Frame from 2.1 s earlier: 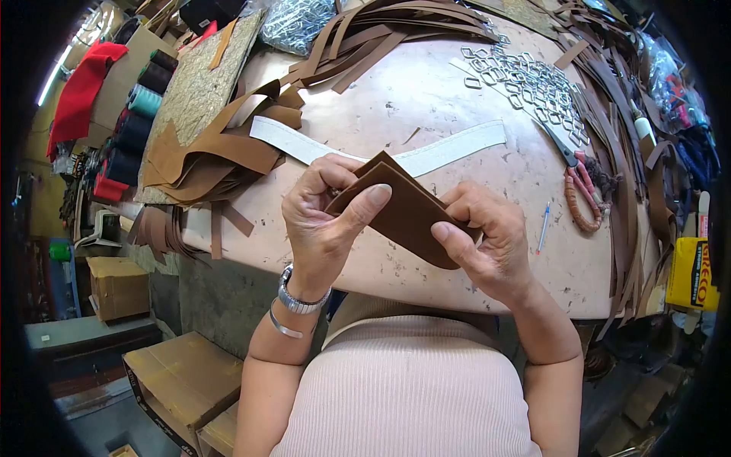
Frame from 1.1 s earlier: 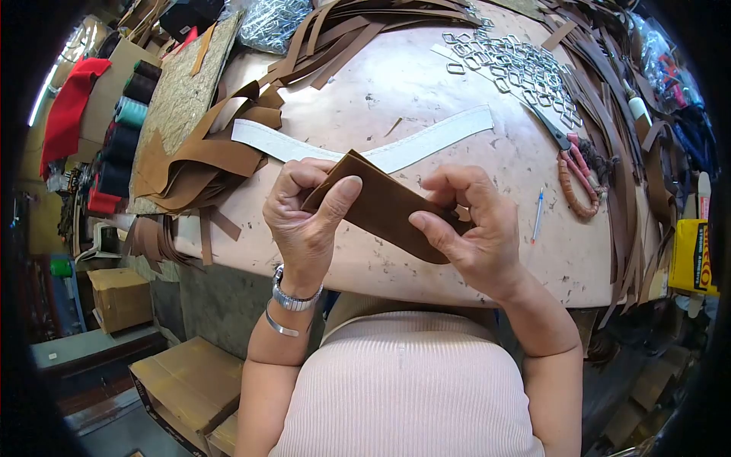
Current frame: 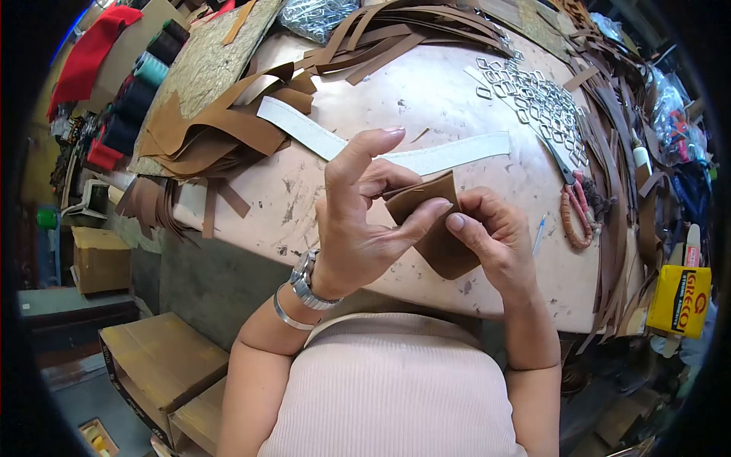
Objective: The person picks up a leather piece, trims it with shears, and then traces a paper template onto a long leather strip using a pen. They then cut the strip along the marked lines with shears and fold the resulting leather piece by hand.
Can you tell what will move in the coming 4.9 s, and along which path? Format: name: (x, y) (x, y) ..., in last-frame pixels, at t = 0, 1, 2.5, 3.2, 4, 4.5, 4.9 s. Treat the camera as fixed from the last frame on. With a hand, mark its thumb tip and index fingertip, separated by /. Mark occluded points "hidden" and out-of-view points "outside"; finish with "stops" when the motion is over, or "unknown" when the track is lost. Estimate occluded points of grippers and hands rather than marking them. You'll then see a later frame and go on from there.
brown curved leather strip: (440, 234) (504, 233) (449, 255) (444, 243) (454, 241) (475, 281) (471, 279)
shears with pink wrapped handles: (570, 189) (574, 189) (483, 271) (476, 264) (570, 224) (579, 224) (579, 224)
left hand: (436, 204)/(384, 127) (444, 211)/(449, 193) (448, 203)/(436, 151) (445, 202)/(438, 158) (446, 209)/(438, 167) (461, 268)/(459, 211) (457, 271)/(447, 240)
right hand: (450, 219)/(441, 209) (582, 217)/(588, 205) (447, 326)/(465, 263) (451, 288)/(465, 272) (561, 233)/(556, 238) (538, 235)/(535, 227) (494, 237)/(482, 253)

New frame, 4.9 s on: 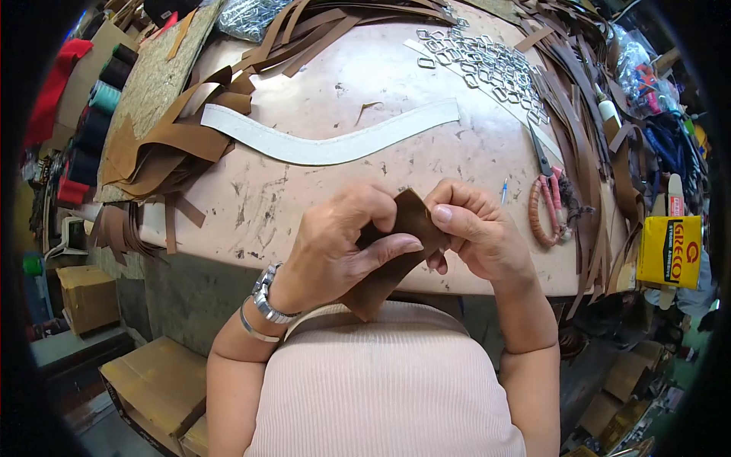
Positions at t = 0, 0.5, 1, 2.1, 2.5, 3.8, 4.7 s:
brown curved leather strip: (397, 254) (384, 258) (374, 241) (229, 159) (138, 154) (166, 135) (166, 135)
brown curved leather strip: hidden hidden hidden hidden hidden (623, 173) (602, 205)
left hand: (406, 249)/(387, 216) (403, 246)/(391, 220) (404, 261)/(382, 221) (65, 196)/(69, 168) (49, 158)/(51, 157) (236, 184)/(237, 141) (542, 262)/(594, 185)
right hand: (438, 205)/(429, 225) (428, 202)/(415, 224) (418, 205)/(410, 226) (511, 69)/(496, 28) (180, 93)/(188, 83) (628, 192)/(635, 185) (652, 257)/(644, 233)

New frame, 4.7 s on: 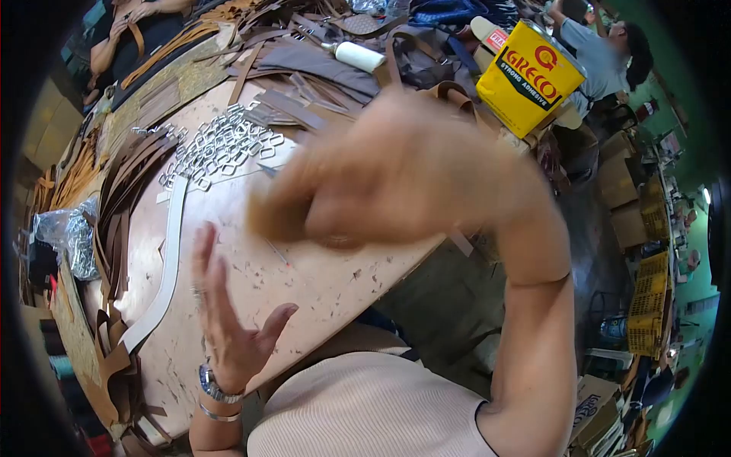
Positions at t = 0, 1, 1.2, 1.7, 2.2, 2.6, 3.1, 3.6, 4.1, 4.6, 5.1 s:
brown curved leather strip: (274, 217) (245, 349) (231, 357) (238, 354) (230, 358) (226, 343) stops
white curved paper template: (164, 295) (164, 295) (164, 295) (187, 282) (186, 279) (221, 348) (256, 353) (247, 355) (248, 351) (250, 349) (253, 345)
clear pen with blue tip: (281, 252) (281, 252) (281, 252) (281, 252) (277, 234) (274, 219) (316, 218) (314, 252) (309, 233) (312, 244) (301, 251)
left hand: (291, 305)/(217, 242) (175, 383)/(179, 360) (171, 394)/(170, 368) (168, 323)/(154, 306) (174, 324)/(156, 304) (209, 377)/(189, 353) (236, 380)/(228, 360) (227, 383)/(223, 365) (229, 380)/(223, 361) (222, 380)/(217, 363) (174, 382)/(156, 375)
right hand: (320, 224)/(299, 206) (264, 289)/(257, 281) (240, 289)/(222, 282) (270, 378)/(233, 348) (266, 391)/(233, 357) (283, 235)/(270, 223) (280, 193)/(264, 183) (268, 253)/(266, 244) (273, 241)/(267, 234) (277, 234)/(267, 229) (274, 253)/(261, 238)

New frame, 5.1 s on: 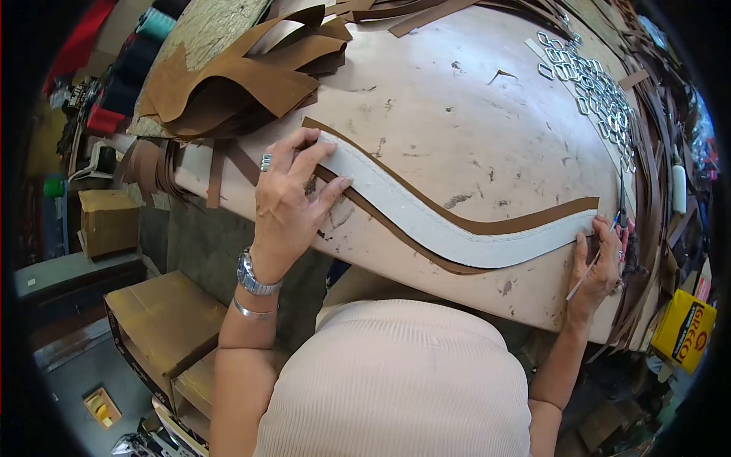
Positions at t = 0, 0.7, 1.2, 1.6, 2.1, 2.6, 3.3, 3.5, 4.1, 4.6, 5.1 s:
white curved paper template: (460, 247) (454, 245) (459, 245) (468, 248) (461, 243) (453, 239) (449, 243) (448, 242) (446, 242) (464, 247) (461, 245)
clear pen with blue tip: (592, 260) (606, 263) (613, 271) (596, 267) (596, 267) (593, 271) (605, 265) (602, 264) (601, 264) (593, 273) (590, 277)
left hand: (341, 179)/(330, 147) (335, 176)/(324, 135) (335, 176)/(325, 138) (324, 177)/(305, 132) (319, 172)/(308, 146) (314, 169)/(311, 142) (310, 167)/(312, 143) (309, 168)/(311, 143) (314, 168)/(317, 145) (320, 175)/(317, 153) (319, 172)/(317, 150)
right hand: (585, 236)/(597, 221) (597, 242)/(602, 228) (603, 242)/(609, 232) (593, 239)/(598, 223) (592, 240)/(595, 223) (589, 239)/(593, 223) (590, 246)/(599, 231) (589, 245)/(598, 230) (591, 246)/(597, 231) (594, 242)/(594, 231) (595, 239)/(595, 227)

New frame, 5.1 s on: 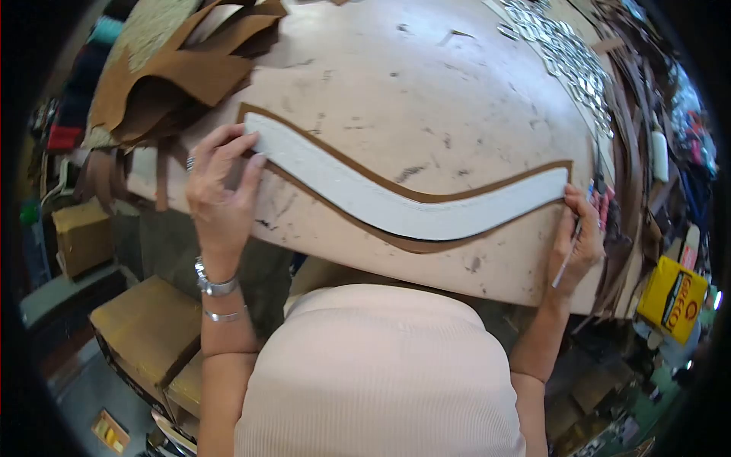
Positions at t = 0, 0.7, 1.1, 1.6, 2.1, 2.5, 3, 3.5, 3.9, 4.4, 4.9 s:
clear pen with blue tip: (569, 249) (554, 243) (557, 242) (554, 243) (556, 244) (559, 243) (565, 245) (258, 87) (268, 73) (319, 141) (311, 150)
left hand: (257, 159)/(251, 136) (250, 156)/(251, 132) (250, 157)/(251, 134) (254, 159)/(246, 139) (250, 158)/(248, 137) (247, 156)/(246, 136) (281, 197)/(277, 154) (292, 196)/(275, 153) (282, 190)/(273, 156) (224, 176)/(238, 137) (225, 176)/(221, 128)
right hand: (572, 207)/(571, 195) (553, 220)/(559, 209) (558, 217)/(566, 202) (540, 211)/(556, 199) (541, 216)/(557, 203) (544, 221)/(558, 207) (571, 221)/(562, 193) (240, 93)/(245, 100) (237, 101)/(244, 94) (274, 153)/(271, 150) (271, 158)/(265, 156)

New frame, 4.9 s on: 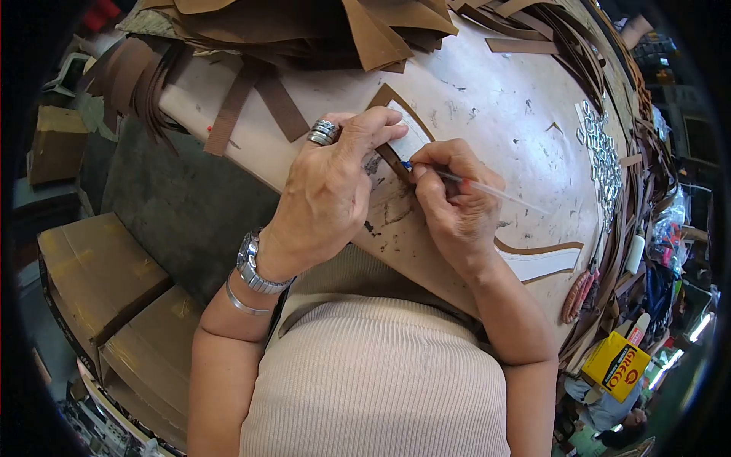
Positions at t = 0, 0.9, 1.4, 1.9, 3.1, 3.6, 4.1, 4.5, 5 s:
clear pen with blue tip: (477, 186) (555, 289) (545, 305) (548, 303) (528, 316) (521, 319) (519, 321) (552, 296) (546, 281)
left hand: (350, 156)/(394, 107) (382, 169)/(416, 158) (416, 202)/(443, 179) (482, 277)/(508, 275) (483, 266)/(500, 262) (480, 265)/(501, 262) unknown
right hand: (420, 167)/(418, 163) (536, 269)/(537, 259) (540, 279)/(546, 271) (542, 278)/(547, 270) (503, 300)/(505, 293) (496, 297)/(502, 292) (496, 298)/(502, 293) (526, 278)/(524, 274) (523, 262)/(522, 257)

